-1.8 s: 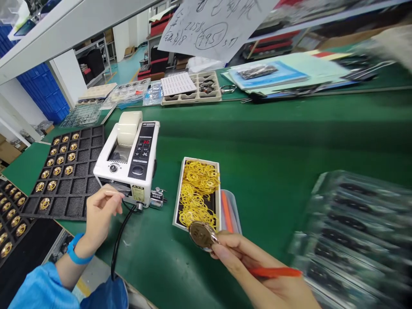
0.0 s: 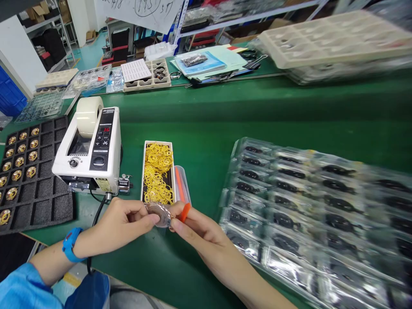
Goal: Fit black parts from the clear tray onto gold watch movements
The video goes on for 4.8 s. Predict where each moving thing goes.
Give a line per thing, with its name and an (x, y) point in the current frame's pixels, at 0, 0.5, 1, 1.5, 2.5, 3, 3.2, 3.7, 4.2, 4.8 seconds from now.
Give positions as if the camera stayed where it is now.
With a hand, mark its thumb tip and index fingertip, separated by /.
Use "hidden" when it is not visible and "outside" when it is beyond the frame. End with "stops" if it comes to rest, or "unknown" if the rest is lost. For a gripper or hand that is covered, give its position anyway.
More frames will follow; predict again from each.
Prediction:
orange plastic stick: (184, 213) (186, 213) (185, 223) (202, 134) (215, 210) (218, 209) (202, 217) (180, 248) (200, 246) (200, 247)
rose-gold watch case: (159, 215) (159, 218) (159, 236) (176, 205) (214, 138) stops
gold watch movement: (31, 172) (31, 172) (31, 172) (31, 172) (17, 162) (142, 195) (142, 196) (140, 197) (141, 199) (144, 205)
left hand: (158, 216)/(137, 228) (156, 217)/(160, 209) (171, 247)/(171, 209) (35, 199)/(38, 195) (20, 159)/(18, 161) (146, 196)/(147, 183) (145, 201)/(145, 185) (141, 204)/(144, 186) (145, 203)/(146, 190) (155, 216)/(151, 194)
right hand: (171, 218)/(170, 229) (173, 217)/(169, 228) (175, 227)/(166, 232) (199, 140)/(206, 143) (193, 197)/(182, 214) (212, 193)/(177, 201) (177, 210)/(164, 208) (177, 244)/(153, 238) (183, 233)/(165, 231) (176, 231)/(163, 220)

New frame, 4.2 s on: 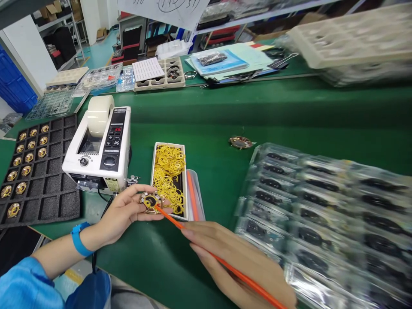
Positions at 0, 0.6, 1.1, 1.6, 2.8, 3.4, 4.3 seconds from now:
orange plastic stick: (216, 256) (215, 257) (186, 259) hidden (179, 231) (213, 206) outside
gold watch movement: (151, 202) (154, 208) (155, 207) (151, 213) (157, 217) (147, 201) (143, 200)
left hand: (155, 206)/(156, 192) (165, 220)/(161, 197) (167, 216)/(163, 198) (169, 218)/(164, 207) (160, 230)/(171, 207) (158, 213)/(154, 195) (146, 205)/(147, 188)
right hand: (196, 240)/(177, 236) (188, 237)/(175, 225) (175, 239)/(153, 226) unknown

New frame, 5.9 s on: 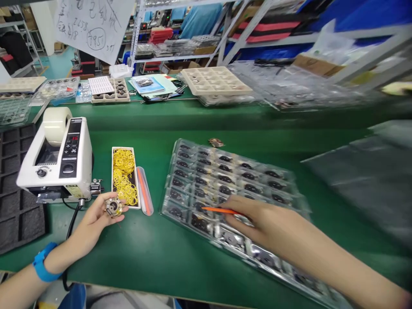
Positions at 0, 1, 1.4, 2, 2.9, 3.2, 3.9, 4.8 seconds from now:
orange plastic stick: (222, 210) (141, 203) (136, 203) (133, 204) (131, 209) (145, 253) (139, 231) (137, 231)
gold watch movement: (114, 207) (120, 211) (120, 212) (120, 212) (117, 213) (115, 212) (116, 211) (117, 215)
left hand: (117, 210)/(119, 195) (122, 221)/(125, 202) (121, 222)/(126, 203) (121, 221)/(125, 204) (122, 213)/(123, 203) (113, 213)/(117, 215) (128, 217)/(124, 205) (120, 218)/(126, 207)
right hand: (220, 211)/(217, 217) (126, 206)/(126, 213) (126, 205)/(125, 210) (127, 205)/(123, 210) (126, 206)/(124, 215) (128, 228)/(117, 232) (125, 211)/(119, 212) (125, 214)/(120, 214)

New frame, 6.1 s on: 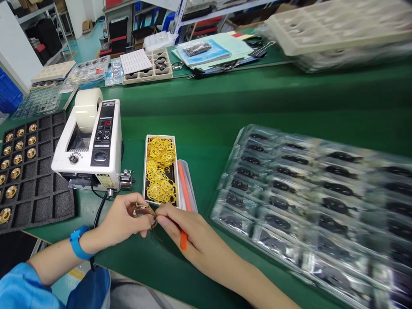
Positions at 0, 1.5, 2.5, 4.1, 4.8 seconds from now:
orange plastic stick: (183, 239) (210, 213) (198, 211) (188, 217) (186, 152)
gold watch movement: (144, 211) (164, 205) (179, 228) (159, 239) hidden
left hand: (159, 221)/(147, 217) (82, 186)/(97, 191) (162, 215)/(155, 233) (186, 248)/(187, 228) (99, 217)/(102, 206)
right hand: (157, 214)/(158, 231) (172, 208)/(174, 221) (185, 217)/(178, 228) (174, 225)/(154, 226) unknown

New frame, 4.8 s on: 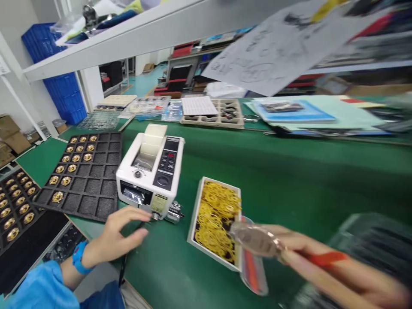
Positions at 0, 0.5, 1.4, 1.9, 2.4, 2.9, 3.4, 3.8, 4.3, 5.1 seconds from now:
orange plastic stick: (262, 209) (261, 184) outside (289, 307) outside outside outside outside outside (290, 304)
gold watch movement: (66, 180) (63, 183) (209, 228) (213, 230) (211, 228) (221, 237) (212, 238) (211, 243) (208, 240) (206, 238)
left hand: (144, 229)/(149, 221) (66, 184)/(65, 182) (209, 232)/(208, 220) (202, 235)/(212, 223) (204, 235)/(209, 221) (214, 245)/(216, 227) (211, 245)/(211, 230) (210, 233)/(207, 240) (219, 254)/(203, 241) (217, 255)/(208, 233)

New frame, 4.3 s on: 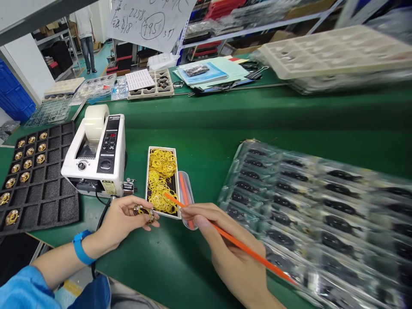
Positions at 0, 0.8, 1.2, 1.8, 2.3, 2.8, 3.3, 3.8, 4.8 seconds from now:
orange plastic stick: (230, 239) (205, 237) (184, 235) (181, 241) (185, 215) (377, 231) (351, 245) (193, 209) (185, 216)
gold watch movement: (145, 213) (147, 210) (152, 214) (153, 212) (141, 204) (145, 209) (147, 208) (153, 209) (154, 213)
left hand: (160, 218)/(152, 210) (161, 218)/(155, 201) (157, 233)/(160, 205) (153, 227)/(158, 206) (152, 215)/(144, 195) (153, 212)/(149, 199) (151, 211)/(152, 198) (156, 216)/(160, 196) (161, 220)/(163, 202)
right hand: (196, 216)/(181, 217) (188, 224)/(171, 225) (163, 214)/(158, 217) (163, 219)/(161, 229) (181, 204)/(176, 212) (331, 220)/(317, 220) (319, 235)/(317, 235) (162, 206)/(165, 216) (161, 209)/(160, 218)

